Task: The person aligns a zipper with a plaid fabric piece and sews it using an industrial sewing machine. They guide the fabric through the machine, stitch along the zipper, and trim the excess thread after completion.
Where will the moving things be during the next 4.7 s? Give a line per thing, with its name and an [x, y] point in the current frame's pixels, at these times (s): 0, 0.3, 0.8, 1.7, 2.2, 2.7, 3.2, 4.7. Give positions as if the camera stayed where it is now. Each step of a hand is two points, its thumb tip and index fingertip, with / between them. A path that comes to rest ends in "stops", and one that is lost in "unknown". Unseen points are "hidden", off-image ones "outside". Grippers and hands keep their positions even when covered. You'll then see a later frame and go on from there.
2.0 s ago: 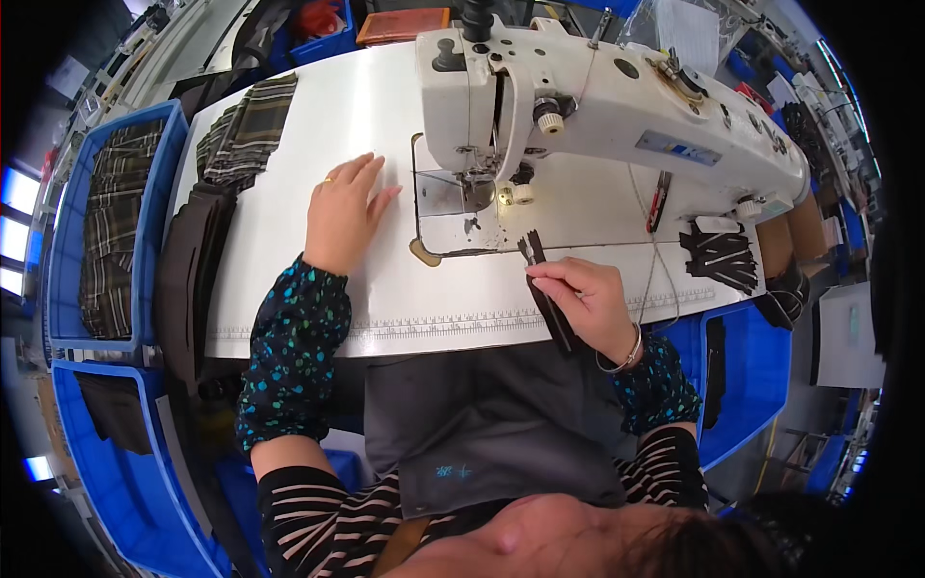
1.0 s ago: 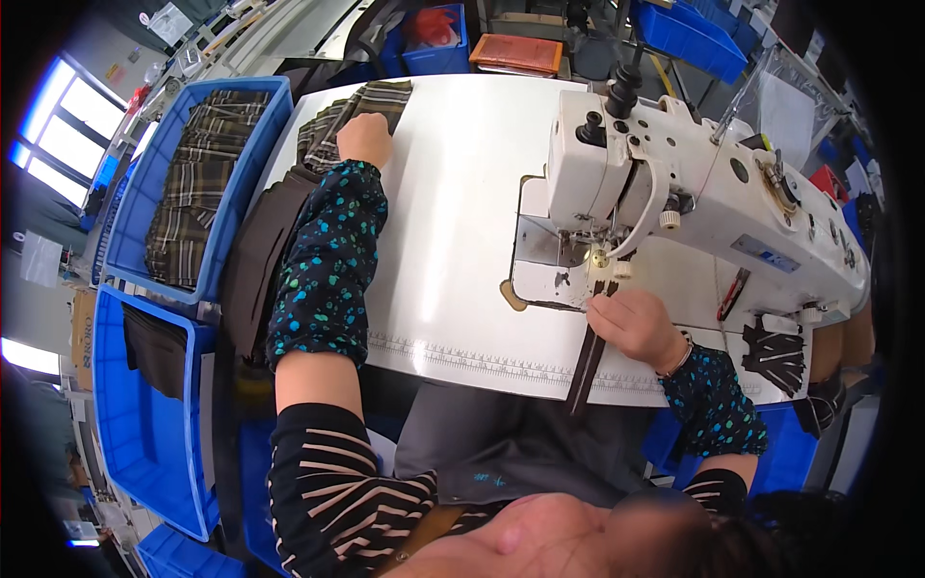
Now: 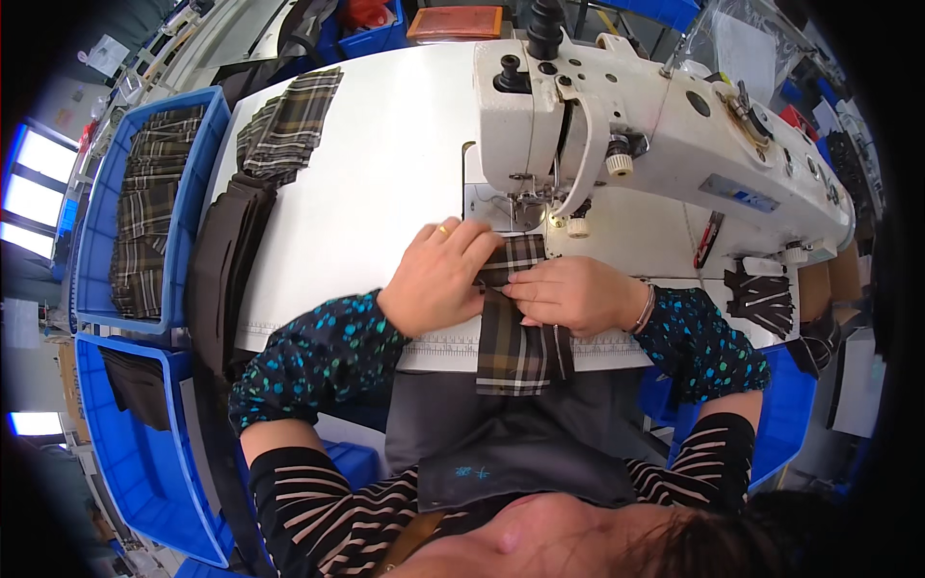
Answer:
dark brown zipper: [556, 340] [553, 331] [548, 312] [547, 307] [549, 306] [548, 286] [544, 319] hidden
plaid fabric piece: [509, 318] [508, 305] [514, 301] [515, 308] [519, 300] [523, 284] [531, 270] [540, 285]
left hand: [477, 291]/[483, 246] [481, 280]/[473, 184] [473, 285]/[483, 270] [493, 287]/[513, 247] [492, 279]/[512, 241] [489, 277]/[505, 250] [520, 364]/[512, 337] [516, 315]/[522, 269]
right hand: [529, 324]/[526, 307] [529, 315]/[526, 296] [538, 282]/[529, 259] [545, 273]/[537, 265] [545, 269]/[534, 256] [544, 250]/[521, 234] [532, 290]/[492, 267] [523, 382]/[527, 348]

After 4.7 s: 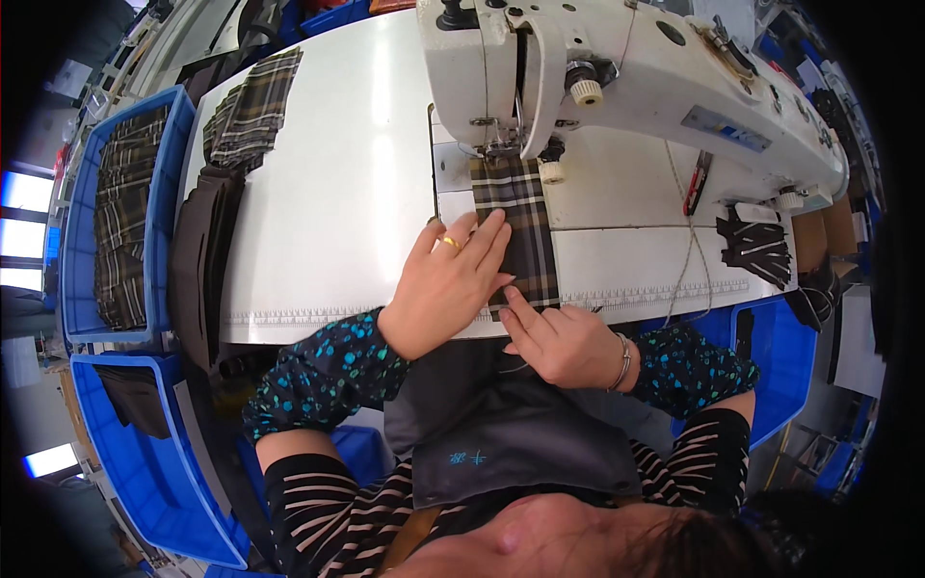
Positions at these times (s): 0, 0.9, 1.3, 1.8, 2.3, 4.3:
dark brown zipper: hidden [496, 221] [495, 258] [498, 253] [500, 252] [501, 230]
plaid fabric piece: [520, 240] [524, 273] [525, 280] [528, 269] [530, 276] [534, 228]
left hand: [500, 276]/[501, 227] [493, 256]/[485, 202] [478, 262]/[490, 196] [480, 258]/[490, 190] [496, 268]/[487, 203] [484, 295]/[504, 260]
right hand: [513, 345]/[514, 309] [516, 243]/[505, 220] [509, 245]/[491, 219] [518, 245]/[500, 212] [524, 264]/[505, 199] [529, 328]/[515, 300]

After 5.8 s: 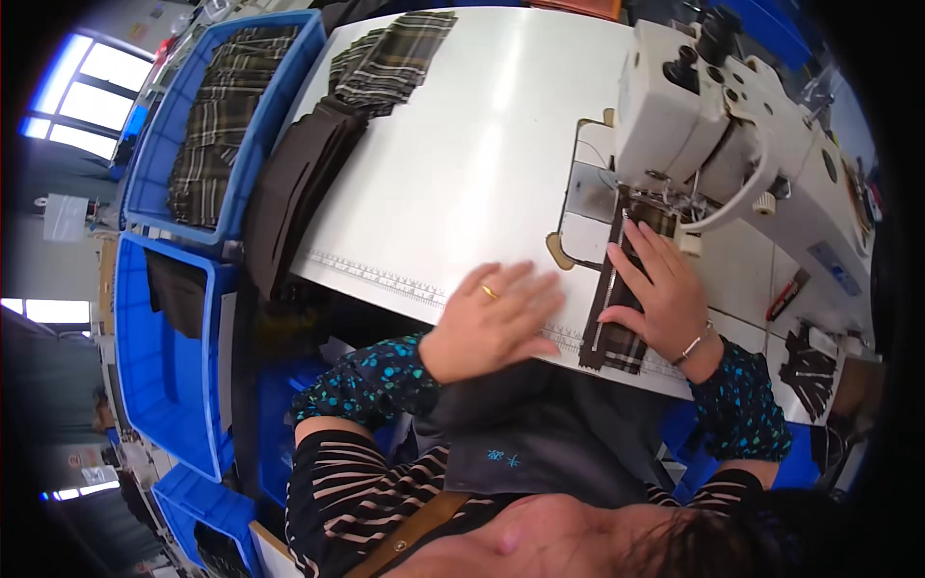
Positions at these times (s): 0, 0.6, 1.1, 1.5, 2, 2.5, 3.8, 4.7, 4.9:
dark brown zipper: [610, 283] [606, 277] [581, 314] [588, 302] [584, 313] [587, 303] [598, 277] stops
plaid fabric piece: [630, 296] [625, 290] [613, 345] [610, 350] [611, 350] [612, 351] stops
dark brown slotted fabric panel: [293, 191] [281, 174] [550, 273] [543, 306] [543, 310] [549, 300] [551, 280] [554, 271] [554, 271]
left hand: [536, 348]/[553, 297] [279, 202]/[273, 206] [584, 322]/[607, 285] [589, 235]/[581, 203] [595, 222]/[576, 211] [584, 217]/[590, 197] [589, 203]/[590, 177] [579, 262]/[603, 221] [578, 261]/[602, 223]
right hand: [598, 313]/[606, 243] [598, 312]/[611, 243] [593, 318]/[609, 260] [595, 320]/[612, 272] [597, 315]/[610, 266] [597, 315]/[608, 269] [596, 317]/[604, 262] [602, 321]/[604, 262] unknown

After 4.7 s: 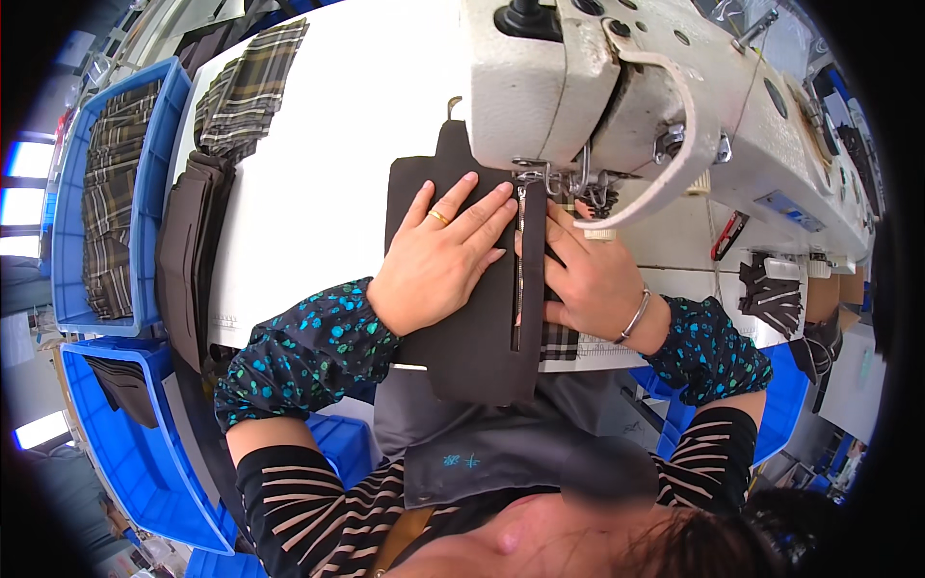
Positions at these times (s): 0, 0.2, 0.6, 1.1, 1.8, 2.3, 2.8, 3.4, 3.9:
plaid fabric piece: [559, 340] [559, 340] [559, 340] [561, 337] [563, 317] [564, 311] [564, 311] [567, 242] [566, 265]
dark brown slotted fabric panel: [465, 275] [466, 275] [465, 275] [467, 276] [468, 274] [471, 271] [468, 284] [465, 265] [467, 256]
left hand: [492, 254]/[510, 205] [491, 254]/[509, 206] [491, 256]/[510, 208] [501, 246]/[512, 212] [506, 251]/[511, 213] [502, 247]/[511, 204] [500, 240]/[512, 194] [498, 384]/[505, 329] [483, 359]/[502, 326]

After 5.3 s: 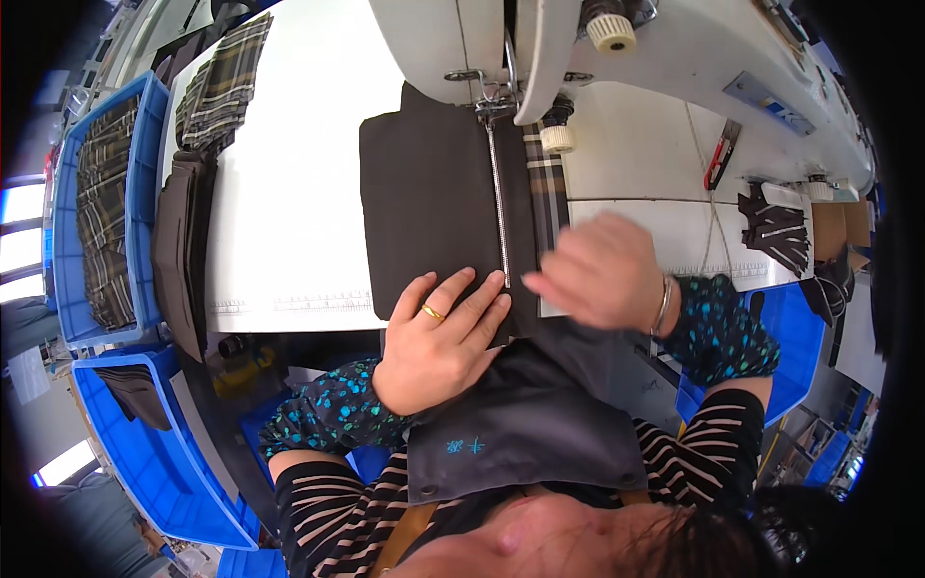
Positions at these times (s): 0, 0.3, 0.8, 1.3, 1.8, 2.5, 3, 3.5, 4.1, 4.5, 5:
dark brown zipper: [499, 202] [502, 205] [506, 211] [510, 210] [506, 209] [507, 210] [510, 209] [517, 204] stops
plaid fabric piece: [548, 197] [556, 252] [559, 255] [559, 252] [559, 253] [559, 256] [561, 252] [559, 201] stops
dark brown slotted fabric panel: [445, 214] [447, 216] [454, 224] [456, 223] [454, 222] [455, 223] [456, 224] [463, 219] [469, 216] stops
left hand: [495, 341]/[501, 301] [497, 317]/[498, 273] [504, 253]/[485, 154] [507, 253]/[489, 150] [504, 257]/[479, 146] [502, 265]/[486, 155] [506, 243]/[490, 151] [514, 240]/[499, 150] stops
right hand: [532, 290]/[553, 268] [510, 229]/[503, 159] [513, 236]/[503, 160] [522, 232]/[509, 151] [509, 227]/[509, 155] [516, 229]/[509, 152] [520, 225]/[512, 148] unknown

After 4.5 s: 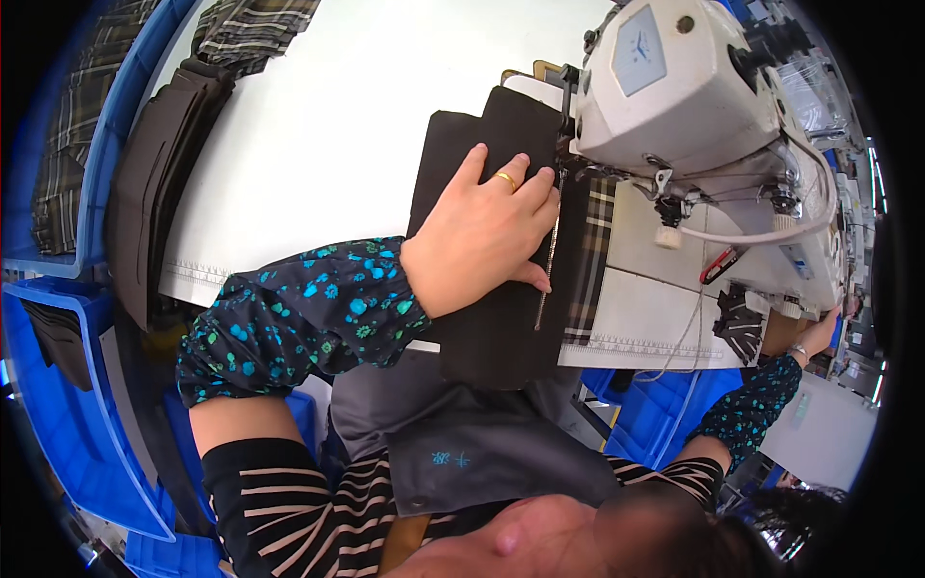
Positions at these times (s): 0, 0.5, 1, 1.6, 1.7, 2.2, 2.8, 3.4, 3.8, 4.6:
plaid fabric piece: [591, 260] [593, 261] [594, 260] [592, 262] [592, 263] [584, 255] [575, 297] [578, 270] [578, 272] [572, 307]
right hand: [837, 307]/[831, 300] [831, 310]/[825, 297] [837, 308]/[831, 299] [832, 311]/[827, 297] [828, 309]/[824, 297] [816, 332]/[812, 318] [546, 240]/[559, 192] [626, 187]/[626, 178] [647, 175]/[642, 167] [538, 282]/[549, 215]

